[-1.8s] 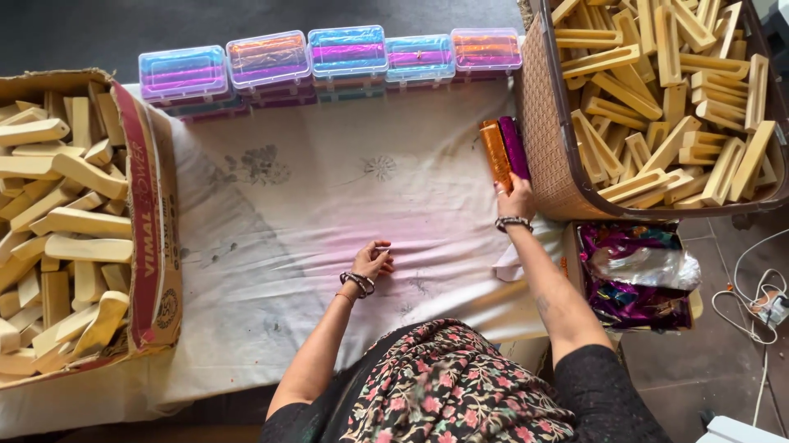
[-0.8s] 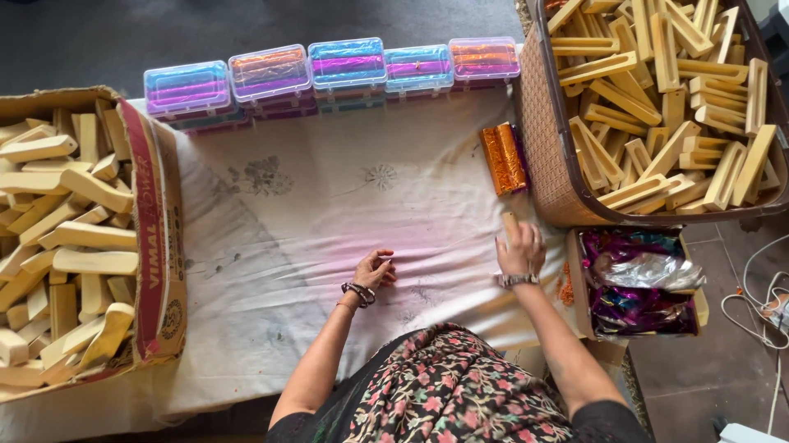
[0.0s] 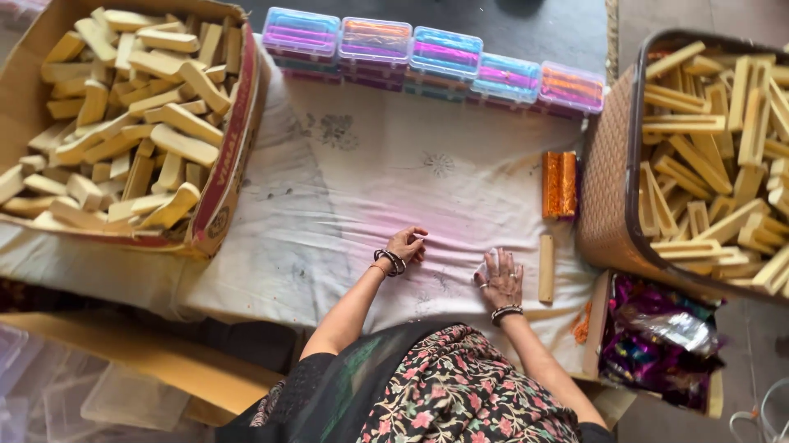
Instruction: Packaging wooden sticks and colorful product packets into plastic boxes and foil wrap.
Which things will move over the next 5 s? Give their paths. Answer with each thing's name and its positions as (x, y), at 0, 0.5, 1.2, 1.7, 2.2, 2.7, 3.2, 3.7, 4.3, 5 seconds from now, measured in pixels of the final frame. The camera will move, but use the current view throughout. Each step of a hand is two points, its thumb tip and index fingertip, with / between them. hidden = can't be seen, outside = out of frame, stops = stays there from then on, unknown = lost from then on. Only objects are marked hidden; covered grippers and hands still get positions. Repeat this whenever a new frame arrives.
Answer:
clear plastic hinged box: hidden hidden outside outside outside (257, 291) (417, 225) (416, 225) (424, 234) (422, 238)
small white wiping cloth: (488, 269) (485, 269) (485, 265) (488, 267) (486, 267) (485, 268) (484, 270) (483, 264) (485, 255) (451, 219)
left hand: (422, 239)/(427, 233) (417, 241)/(421, 238) (273, 374)/(244, 381) outside outside (242, 291)/(202, 282) (381, 246)/(368, 237) (405, 254)/(369, 237) (417, 267)/(394, 217) (414, 275)/(392, 221)
right hand: (475, 273)/(486, 251) (474, 273)/(482, 249) (474, 265)/(481, 243) (477, 266)/(483, 244) (477, 268)/(484, 246) (474, 270)/(482, 249) (472, 270)/(479, 246) (469, 266)/(476, 243) (481, 251)/(482, 247) (441, 226)/(457, 208)

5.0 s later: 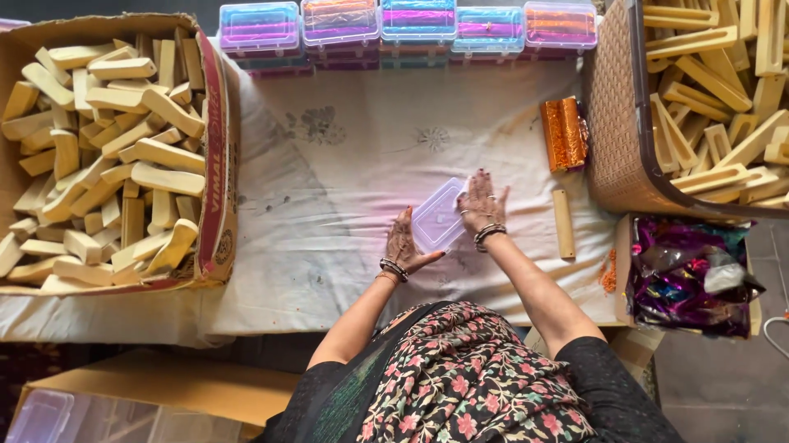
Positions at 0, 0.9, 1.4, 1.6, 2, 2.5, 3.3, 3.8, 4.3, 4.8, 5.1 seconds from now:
small white wiping cloth: (470, 192) hidden hidden hidden hidden (483, 199) (484, 188) (443, 197) (441, 217) (444, 177) (438, 216)
left hand: (441, 256)/(408, 206) (434, 252)/(405, 208) (429, 251)/(404, 209) (436, 259)/(405, 210) (430, 251)/(404, 209) (433, 249)/(406, 202) (406, 203)/(422, 209) (423, 233)/(420, 209) stops
right hand: (459, 200)/(472, 177) (428, 245)/(421, 219) (417, 249)/(413, 219) (442, 225)/(439, 198) (417, 246)/(410, 221) (490, 200)/(491, 193) (497, 187)/(489, 185) (431, 233)/(427, 210) (432, 254)/(428, 227) (431, 210)/(433, 181) (431, 252)/(429, 221)

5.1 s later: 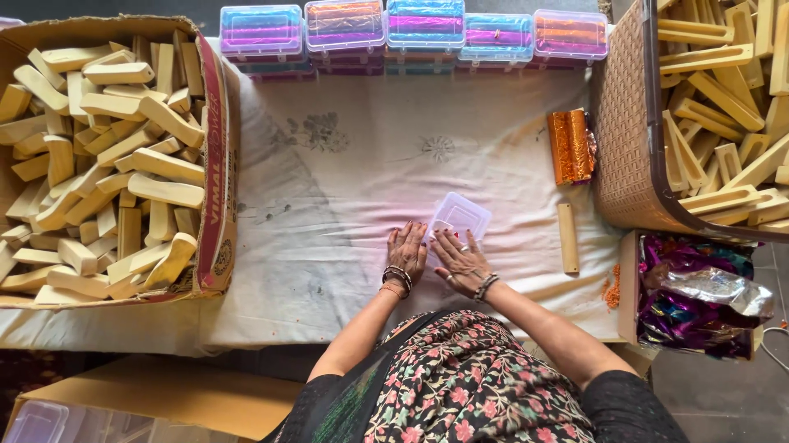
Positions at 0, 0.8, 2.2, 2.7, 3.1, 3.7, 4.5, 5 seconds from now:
small white wiping cloth: (443, 230) (457, 224) (464, 229) (469, 284) (492, 227) (467, 223) (437, 220) (429, 199)
left hand: (423, 246)/(423, 223) (422, 246)/(425, 226) (421, 247)/(423, 229) (434, 247)/(426, 237) (474, 273)/(476, 265) (435, 252)/(434, 218) (446, 261)/(417, 210) (447, 265)/(421, 213)
right hand: (434, 267)/(433, 236) (451, 259)/(447, 230) (455, 264)/(454, 235) (480, 257)/(475, 250) (506, 206)/(504, 197) (416, 256)/(416, 225) (436, 252)/(431, 227) (424, 231)/(430, 200)

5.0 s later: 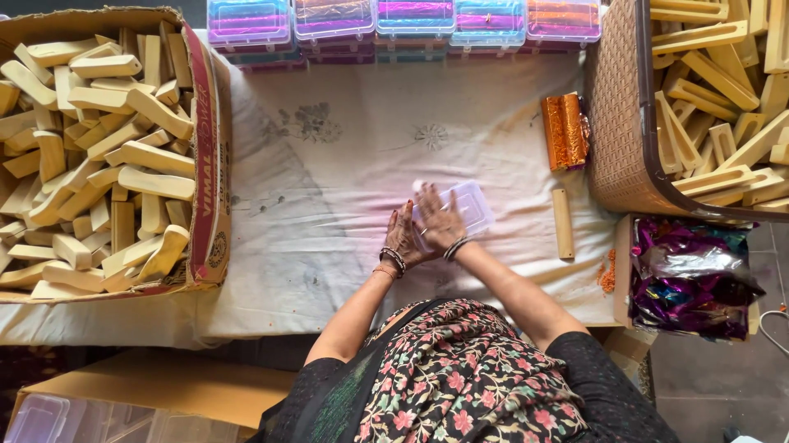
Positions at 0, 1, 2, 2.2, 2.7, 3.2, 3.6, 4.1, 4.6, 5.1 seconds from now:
clear plastic hinged box: (455, 215) (454, 212) (450, 215) (452, 215) (452, 227) (454, 221) (461, 206) (447, 191) (437, 170) (449, 206)
small white wiping cloth: (420, 187) hidden (473, 175) (486, 178) (487, 225) (471, 182) (504, 185) (483, 196) (462, 207) (491, 158)
left hand: (439, 253)/(411, 201) (436, 249)/(411, 198) (443, 254)/(413, 200) (443, 256)/(412, 199) (441, 210)/(428, 196) (432, 198)/(428, 196) (427, 197)/(423, 203) (424, 191)/(435, 197) (419, 185)/(409, 177) (428, 213)/(409, 187)
right hand: (416, 220)/(421, 188) (432, 241)/(426, 213) (456, 191)/(469, 163) (480, 191)/(484, 180) (493, 210)/(492, 203) (500, 182)/(478, 177) (520, 172)/(493, 167) (481, 199)/(472, 188) (479, 187)/(477, 173) (484, 176)/(485, 162)

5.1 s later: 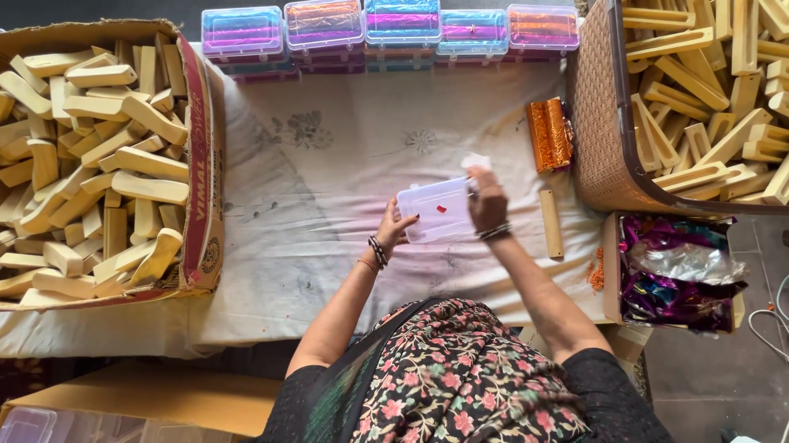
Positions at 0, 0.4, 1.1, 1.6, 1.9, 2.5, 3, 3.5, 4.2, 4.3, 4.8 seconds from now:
clear plastic hinged box: (438, 210) (435, 217) (444, 225) (442, 236) (429, 217) (429, 207) (442, 227) (413, 214) (426, 214) (428, 218) (436, 214)
small white wiping cloth: (476, 164) (427, 186) (424, 210) (470, 192) (460, 187) (473, 220) (457, 181) (439, 219) (416, 186) (442, 175) (405, 191)
left hand: (418, 218)/(400, 194) (417, 229)/(399, 202) (415, 215)/(406, 207) (418, 222)/(414, 207) (401, 203)/(397, 194) (400, 201)/(396, 193) (437, 229)/(429, 212) (396, 201)/(374, 188) (413, 225)/(397, 200) (415, 228)/(397, 201) (396, 214)/(397, 202)
right hand: (470, 180)/(470, 167) (424, 223)/(420, 195) (421, 255)/(417, 223) (478, 202)/(471, 189) (477, 203)/(466, 190) (484, 196)/(466, 183) (473, 190)/(466, 177) (449, 228)/(449, 209) (414, 228)/(409, 202) (432, 214)/(433, 187) (404, 234)/(400, 206)

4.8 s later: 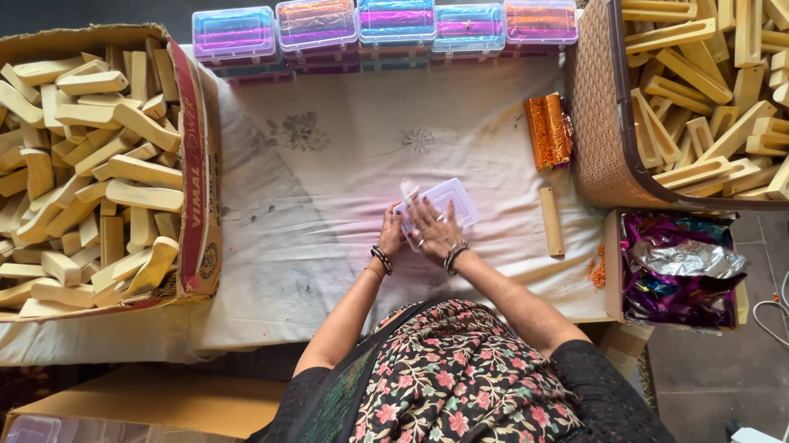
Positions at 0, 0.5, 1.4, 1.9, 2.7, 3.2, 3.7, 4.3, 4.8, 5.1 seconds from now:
clear plastic hinged box: (440, 212) (431, 214) (441, 217) (441, 217) (441, 213) (450, 228) (450, 211) (465, 196) (455, 192) (441, 185)
small white wiping cloth: (409, 190) (467, 189) (521, 243) (537, 243) (542, 242) (554, 231) (554, 231) (554, 231) (554, 231) (538, 234)
left hand: (400, 213)/(401, 200) (415, 218)/(403, 197) (419, 222)/(407, 201) (418, 223)/(405, 204) (418, 220)/(404, 202) (415, 213)/(421, 209) (428, 197)/(407, 185) (421, 214)/(420, 183) (417, 210)/(409, 197) (410, 205)/(401, 194)
right hand: (409, 233)/(405, 204) (443, 224)/(454, 195) (511, 236)/(522, 211) (523, 234)/(528, 213) (524, 232)/(528, 209) (482, 244)/(479, 221) (478, 227)/(477, 210) (497, 194)/(485, 195) (500, 182)/(493, 180) (510, 233)/(517, 212)

